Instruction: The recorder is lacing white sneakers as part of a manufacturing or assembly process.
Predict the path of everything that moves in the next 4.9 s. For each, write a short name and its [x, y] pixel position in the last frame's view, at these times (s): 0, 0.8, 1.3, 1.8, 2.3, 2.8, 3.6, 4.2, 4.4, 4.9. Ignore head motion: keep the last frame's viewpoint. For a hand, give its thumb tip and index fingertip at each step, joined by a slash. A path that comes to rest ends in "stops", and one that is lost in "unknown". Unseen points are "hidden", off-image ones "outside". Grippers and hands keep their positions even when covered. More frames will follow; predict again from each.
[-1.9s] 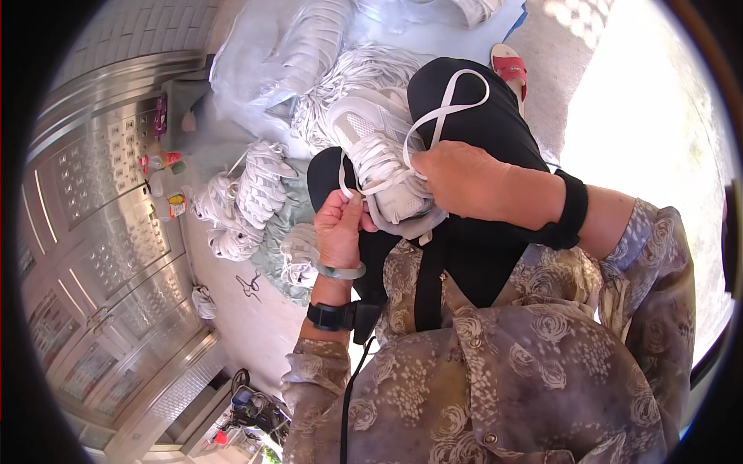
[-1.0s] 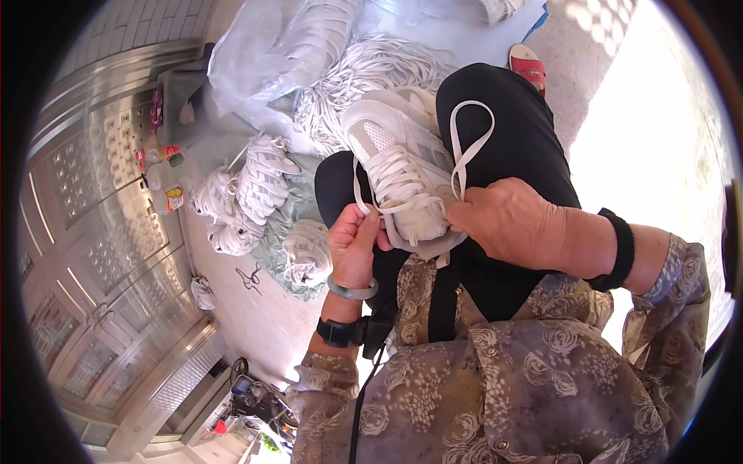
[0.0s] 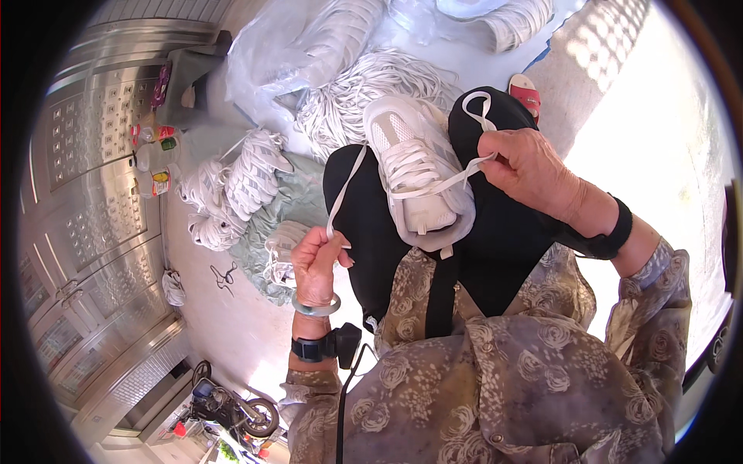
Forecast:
white sneaker upper: [416, 172] [414, 172] [411, 175] [398, 183] [418, 168] [421, 175] [422, 172] [420, 173] [416, 177] [416, 177]
white shoelace: [439, 186] [462, 182] [440, 186] [433, 238] [438, 197] [433, 188] [432, 179] [429, 174] [422, 173] [422, 177]
left hand: [338, 237]/[343, 246] [398, 201]/[398, 182] [398, 205]/[405, 182] [435, 301]/[432, 295] [402, 199]/[403, 193] [409, 179]/[406, 174] [398, 175]/[386, 182] [384, 166]/[390, 167] [385, 165]/[393, 172] [347, 156]/[359, 166]
right hand: [490, 164]/[499, 165] [577, 201]/[575, 198] [462, 170]/[466, 152] [461, 242]/[465, 241] [463, 173]/[469, 175] [447, 162]/[449, 155] [464, 156]/[475, 153] [454, 130]/[454, 124] [437, 133]/[430, 137] [455, 110]/[450, 122]

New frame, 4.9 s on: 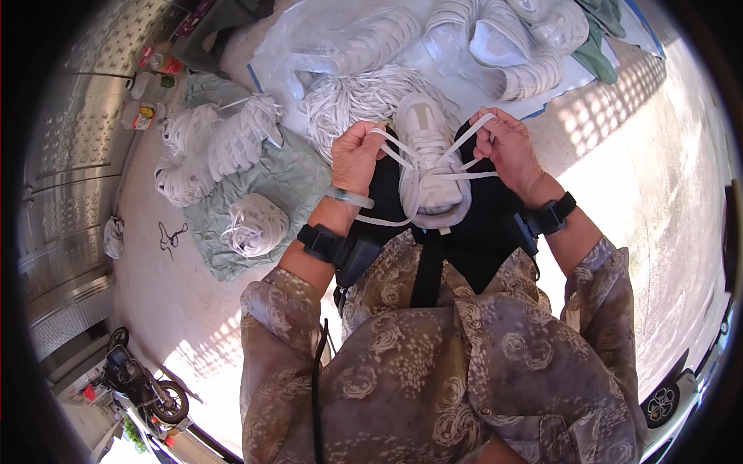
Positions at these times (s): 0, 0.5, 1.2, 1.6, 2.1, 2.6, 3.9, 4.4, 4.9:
left hand: [378, 125]/[385, 136] [362, 132]/[359, 144] [292, 118]/[318, 134] [288, 162]/[271, 174] [403, 166]/[401, 145] [413, 189]/[397, 193] [408, 167]/[410, 168] [397, 168]/[397, 173] [407, 169]/[403, 171]
right hand: [479, 119]/[472, 126] [515, 112]/[509, 126] [561, 107]/[549, 117] [569, 143]/[575, 151] [476, 164]/[478, 145] [457, 201]/[461, 199] [457, 158]/[467, 162] [446, 152]/[446, 150] [457, 148]/[459, 145]

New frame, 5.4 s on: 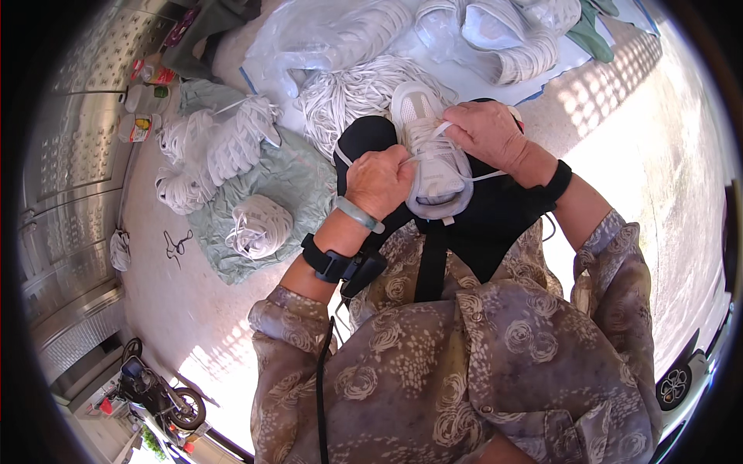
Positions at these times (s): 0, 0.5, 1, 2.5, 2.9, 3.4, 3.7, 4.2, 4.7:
white shoelace: [433, 139] [444, 133] [459, 138] [444, 140] [443, 136] [444, 137] [441, 141] [437, 148] [423, 146]
left hand: [411, 164]/[402, 165] [416, 163]/[408, 158] [414, 164]/[406, 155] [418, 169]/[405, 153] [416, 166]/[402, 149] [416, 167]/[403, 147] [405, 171]/[393, 152] [414, 173]/[402, 156] [425, 176]/[415, 165]
right hand: [448, 118]/[453, 122] [467, 109]/[493, 113] [513, 85]/[522, 95] [453, 168]/[462, 160] [449, 165]/[457, 156] [451, 168]/[458, 156] [451, 173]/[459, 163] [446, 178]/[461, 171] [436, 149]/[440, 145]

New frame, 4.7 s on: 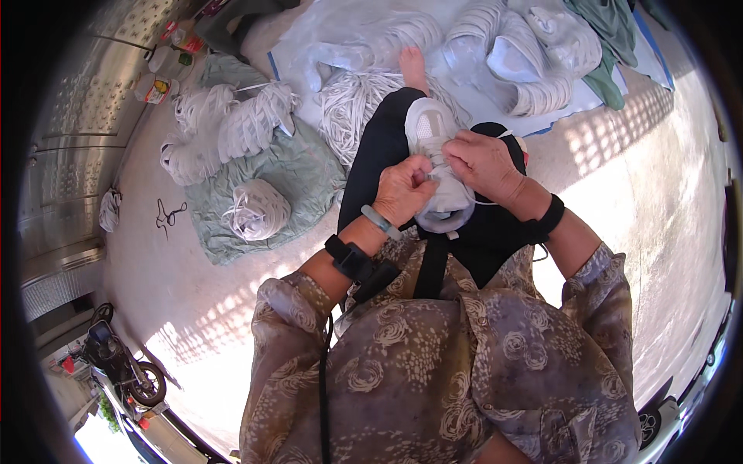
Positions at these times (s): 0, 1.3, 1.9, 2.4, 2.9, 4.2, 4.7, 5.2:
white shoelace: [439, 157] [434, 147] [450, 147] [437, 133] [436, 122] [365, 97] [343, 126] [345, 156]
left hand: [436, 185]/[427, 173] [433, 167]/[423, 162] [445, 130]/[438, 125] [426, 147]/[415, 150] [429, 155]/[417, 161] [314, 120]/[308, 126] [245, 132]/[247, 131] [215, 191]/[220, 198]
right hand: [451, 160]/[455, 157] [449, 139]/[448, 136] [448, 142]/[449, 139] [449, 126]/[452, 123] [450, 104]/[448, 100] [442, 79]/[441, 85] [417, 113]/[426, 116] [454, 161]/[447, 152]

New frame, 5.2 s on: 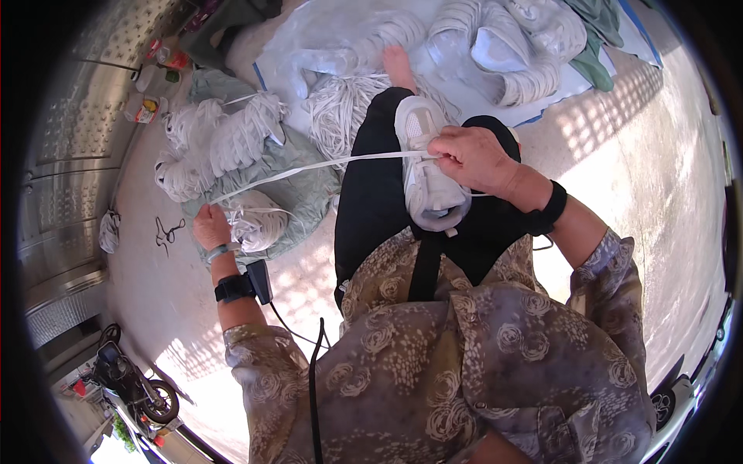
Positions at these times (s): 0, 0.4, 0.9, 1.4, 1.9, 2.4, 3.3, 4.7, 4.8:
white sneaker upper: [433, 165] [427, 162] [435, 168] [445, 180] [438, 164] [432, 171] [446, 170] [440, 159] [440, 159]
white shoelace: [337, 161] [382, 159] [425, 154] [364, 160] [436, 120] [418, 152] [382, 149] [344, 156] [336, 170]
left hand: [212, 205]/[218, 212] [351, 168]/[347, 169] [429, 169]/[414, 169] [441, 152]/[433, 152] [423, 124]/[411, 129] [414, 168]/[401, 177] [327, 134]/[325, 136] [111, 294]/[125, 270] [123, 294]/[136, 274]
right hand: [444, 157]/[437, 150] [428, 171]/[426, 168] [443, 147]/[445, 142] [441, 146]/[439, 136] [439, 124]/[439, 117] [418, 133]/[413, 120] [412, 132]/[408, 116] [487, 139]/[481, 135] [484, 142]/[479, 139]

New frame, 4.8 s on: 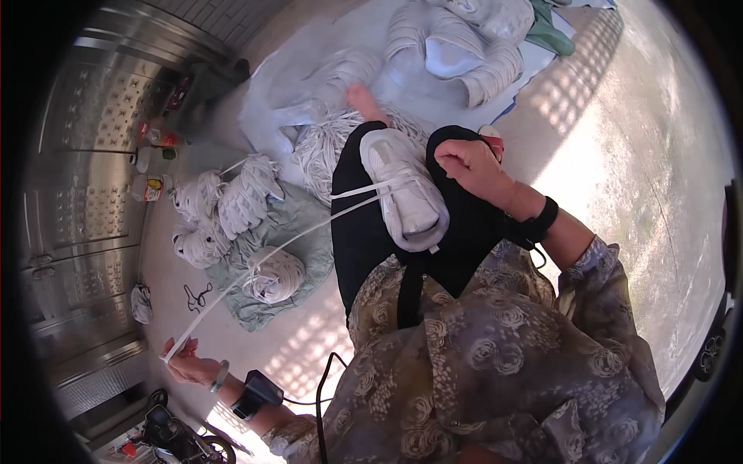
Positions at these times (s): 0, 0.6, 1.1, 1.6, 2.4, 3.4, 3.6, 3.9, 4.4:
white shoelace: [325, 220] [382, 209] [393, 187] [399, 184] [407, 170] [444, 147] [453, 151] [445, 166] [406, 176]
left hand: [161, 357]/[170, 340] [292, 282]/[288, 278] [380, 200]/[386, 184] [374, 198]/[382, 181] [377, 206]/[381, 176] [379, 203]/[381, 177] [392, 205]/[396, 185] [400, 206]/[405, 185] [402, 208]/[402, 185]
right hand: [441, 160]/[436, 159] [424, 190]/[420, 184] [421, 185]/[418, 179] [418, 182]/[422, 175] [421, 136]/[420, 137] [506, 79]/[494, 90] [511, 97]/[517, 98] [496, 137]/[492, 119] [422, 185]/[424, 180]

